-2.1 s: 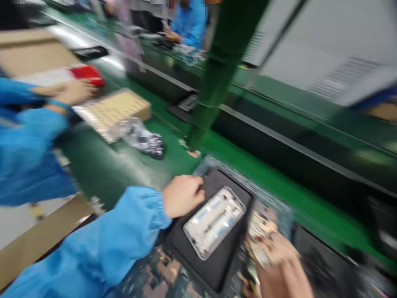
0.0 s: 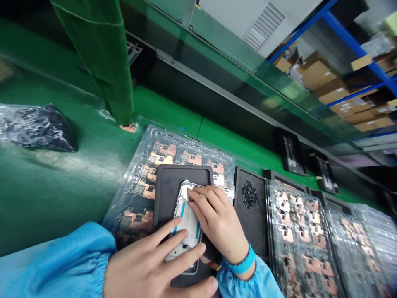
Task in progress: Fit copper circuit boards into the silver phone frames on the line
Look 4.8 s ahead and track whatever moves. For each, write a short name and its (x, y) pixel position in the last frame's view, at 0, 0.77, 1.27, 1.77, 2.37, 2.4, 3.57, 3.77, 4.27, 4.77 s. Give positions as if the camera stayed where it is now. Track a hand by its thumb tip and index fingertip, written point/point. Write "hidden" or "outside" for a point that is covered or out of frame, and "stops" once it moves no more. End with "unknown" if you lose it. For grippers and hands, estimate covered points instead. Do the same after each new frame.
black tray with silver phone frame: (185, 217) (185, 219) (190, 239) (215, 182) (236, 133) (249, 142) stops
copper circuit board: (195, 195) (196, 195) (197, 195) (220, 160) (244, 123) (257, 132) stops
copper circuit board: hidden hidden hidden (204, 262) (204, 262) (204, 262) (204, 262) (205, 258) (206, 262) (196, 240)
tiny black rubber part: hidden hidden hidden hidden hidden hidden (244, 293) outside (227, 275) (212, 251)
left hand: (191, 283)/(218, 283) (189, 277)/(217, 279) (144, 246)/(154, 227) unknown
right hand: (192, 203)/(187, 194) (194, 204)/(185, 192) (235, 228)/(229, 204) (255, 229)/(247, 225) (255, 212)/(250, 213) (255, 213)/(250, 214) (250, 295)/outside (259, 291)/(254, 297) (234, 275)/(230, 284) (217, 252)/(215, 255)

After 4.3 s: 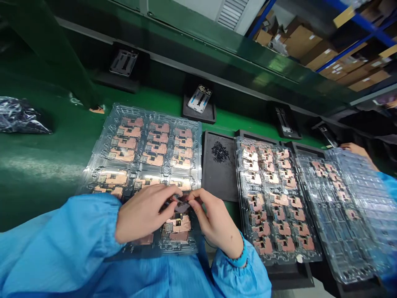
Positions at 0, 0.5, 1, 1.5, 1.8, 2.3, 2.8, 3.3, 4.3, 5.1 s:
black tray with silver phone frame: (124, 65) (124, 65) (124, 65) (124, 65) (124, 65) (141, 66) (146, 70) (141, 177) (118, 163) (122, 155)
copper circuit board: (181, 204) (167, 186) (165, 192) (161, 183) (194, 159) (230, 159) (231, 159) (234, 152) (154, 145) (157, 148)
tiny black rubber part: (187, 200) (170, 182) (166, 187) (163, 176) hidden hidden hidden hidden hidden hidden
left hand: (176, 198)/(180, 196) (160, 174)/(170, 164) (156, 173)/(170, 165) (156, 166)/(162, 160) (181, 154)/(178, 151) (135, 87)/(131, 83) (127, 87)/(127, 83) (100, 236)/(113, 229) (144, 187)/(156, 183) (147, 188)/(159, 181)
right hand: (192, 199)/(189, 205) (173, 181)/(174, 186) (166, 182)/(169, 195) (167, 174)/(170, 186) (192, 165)/(196, 149) (241, 152)/(232, 148) (243, 153)/(230, 152) (242, 149)/(233, 146) (144, 145)/(137, 140) (146, 145)/(137, 140)

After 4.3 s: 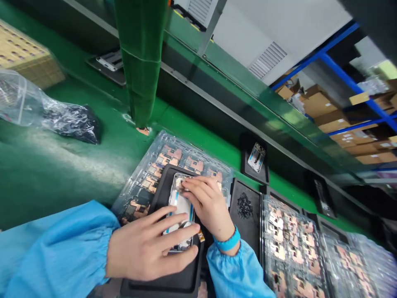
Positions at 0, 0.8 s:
black tray with silver phone frame: (174, 225) (173, 208)

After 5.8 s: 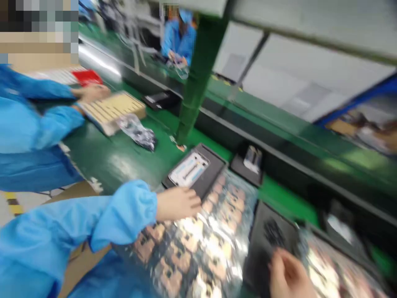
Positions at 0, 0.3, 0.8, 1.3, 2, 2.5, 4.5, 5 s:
copper circuit board: hidden outside outside (213, 247) (209, 239) (207, 238) hidden hidden
tiny black rubber part: hidden (269, 257) (255, 267) (223, 257) (211, 249) (212, 250) hidden hidden
left hand: (192, 211)/(191, 211) (193, 207)/(191, 204) (202, 297)/(202, 293) (210, 236)/(219, 229) (208, 232)/(220, 228) (208, 233)/(219, 226) unknown

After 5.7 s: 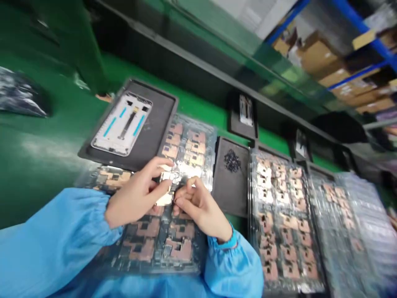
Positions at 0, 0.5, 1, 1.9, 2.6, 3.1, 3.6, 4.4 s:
black tray with silver phone frame: (130, 125) (130, 125) (130, 125) (130, 125) (130, 125) (137, 129) (151, 183) (146, 180)
copper circuit board: (169, 188) (170, 192) (170, 193) (168, 191) (193, 184) (242, 168) (245, 165) (168, 147)
left hand: (175, 181)/(174, 167) (176, 185)/(178, 171) (177, 186)/(181, 173) (177, 183)/(179, 170) (189, 168)/(181, 165) (114, 164)/(124, 157) (146, 234)/(150, 228) (142, 188)/(152, 176)
right hand: (179, 200)/(191, 195) (178, 200)/(190, 193) (174, 201)/(187, 196) (183, 197)/(192, 197) (198, 197)/(209, 179) (252, 169)/(242, 161) (261, 169)/(248, 161) (161, 151)/(156, 139)

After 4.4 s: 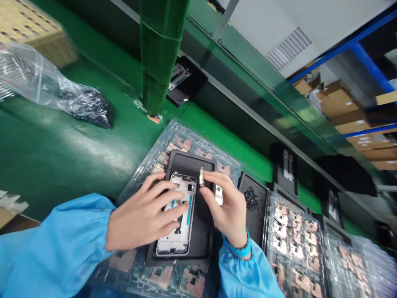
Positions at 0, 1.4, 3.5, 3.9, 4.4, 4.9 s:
black tray with silver phone frame: (184, 211) (188, 197) (228, 148) (242, 145) (254, 143) (254, 143)
black tray with silver phone frame: (184, 79) (184, 79) (184, 79) (184, 79) (225, 109) (238, 140)
copper circuit board: (211, 186) (185, 185) (234, 132) (244, 131) (252, 130) (252, 130)
left hand: (178, 217)/(187, 206) (173, 234)/(183, 233) (212, 132)/(213, 124) unknown
right hand: (202, 187)/(201, 177) (186, 191)/(176, 179) (255, 226)/(249, 225) (257, 217)/(249, 216) (256, 214)/(251, 215) (266, 249)/(267, 256)

